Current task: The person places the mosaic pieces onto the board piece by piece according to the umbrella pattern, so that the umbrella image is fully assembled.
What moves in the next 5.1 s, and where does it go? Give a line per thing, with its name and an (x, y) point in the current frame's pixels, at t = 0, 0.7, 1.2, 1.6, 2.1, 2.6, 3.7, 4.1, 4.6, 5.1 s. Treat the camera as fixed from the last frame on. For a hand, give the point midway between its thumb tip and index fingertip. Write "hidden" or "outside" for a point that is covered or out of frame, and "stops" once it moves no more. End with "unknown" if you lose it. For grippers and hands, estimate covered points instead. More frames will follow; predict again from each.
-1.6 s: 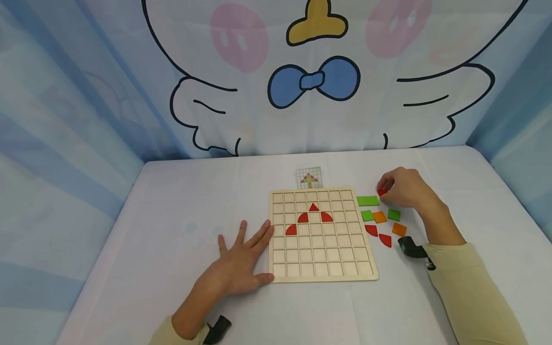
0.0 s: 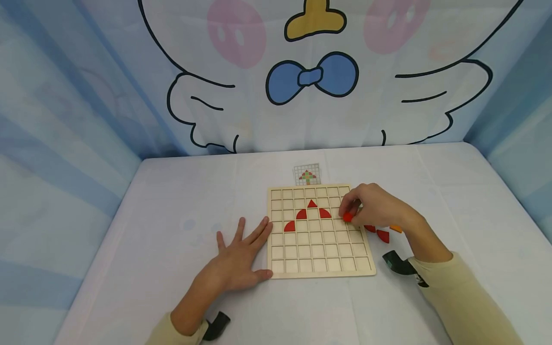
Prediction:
red quarter-circle tile: (348, 218) (342, 224) stops
green square tile: (371, 197) (371, 197) (371, 197) (371, 197) (371, 197) (371, 197) (372, 197) (371, 195) (352, 199) (327, 209)
right hand: (349, 219) (344, 223) (343, 224) (342, 225) (345, 208) (365, 191) (371, 196) (372, 194) (352, 200) (328, 209)

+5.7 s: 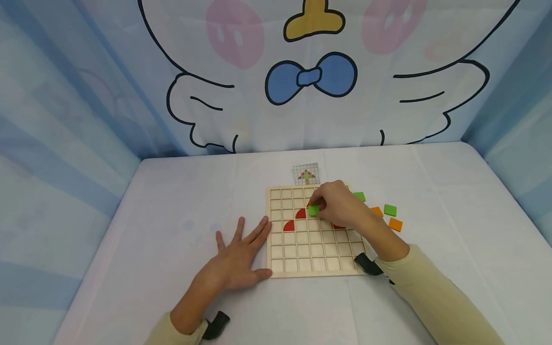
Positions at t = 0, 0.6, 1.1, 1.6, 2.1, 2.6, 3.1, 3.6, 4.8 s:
right hand: (315, 210) (314, 212) (315, 211) (330, 207) (357, 201) (374, 206) (376, 212) (375, 211) (367, 209)

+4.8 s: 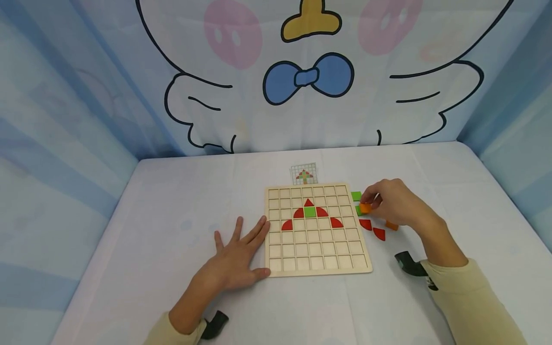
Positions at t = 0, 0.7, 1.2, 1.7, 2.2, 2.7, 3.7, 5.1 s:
orange square tile: (366, 208) (346, 212) (330, 218) (316, 223) stops
right hand: (364, 208) (346, 214) (332, 217) (318, 221) (314, 222) (319, 220) (359, 194) (354, 196)

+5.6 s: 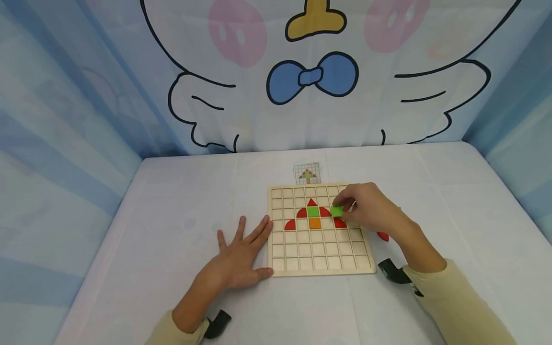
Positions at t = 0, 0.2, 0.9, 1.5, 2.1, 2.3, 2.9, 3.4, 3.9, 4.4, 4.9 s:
green square tile: (337, 211) (334, 215) (328, 222) stops
right hand: (339, 210) (336, 214) (330, 222) (329, 222) (337, 216) (349, 212) (386, 205) (394, 208) stops

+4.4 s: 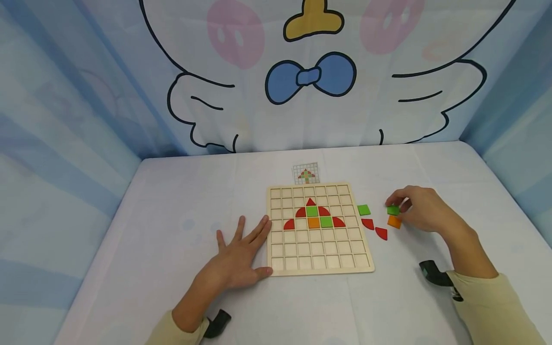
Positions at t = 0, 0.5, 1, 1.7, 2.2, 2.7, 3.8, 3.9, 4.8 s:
green square tile: (393, 210) (393, 209) (392, 208) (359, 208) (328, 214) (309, 221) (302, 223) stops
right hand: (393, 212) (393, 211) (391, 210) (359, 208) (330, 212) (312, 221) (305, 223) (306, 223) (311, 223)

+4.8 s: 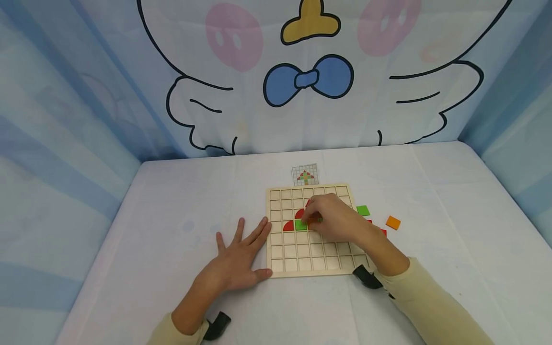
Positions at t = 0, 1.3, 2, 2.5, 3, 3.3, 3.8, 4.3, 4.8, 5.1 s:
green square tile: (363, 211) (363, 211) (363, 208) (354, 212) (337, 225) (326, 233) (317, 237) stops
right hand: (310, 224) (365, 208) (367, 208) (355, 211) (341, 223) (330, 231) (320, 237) stops

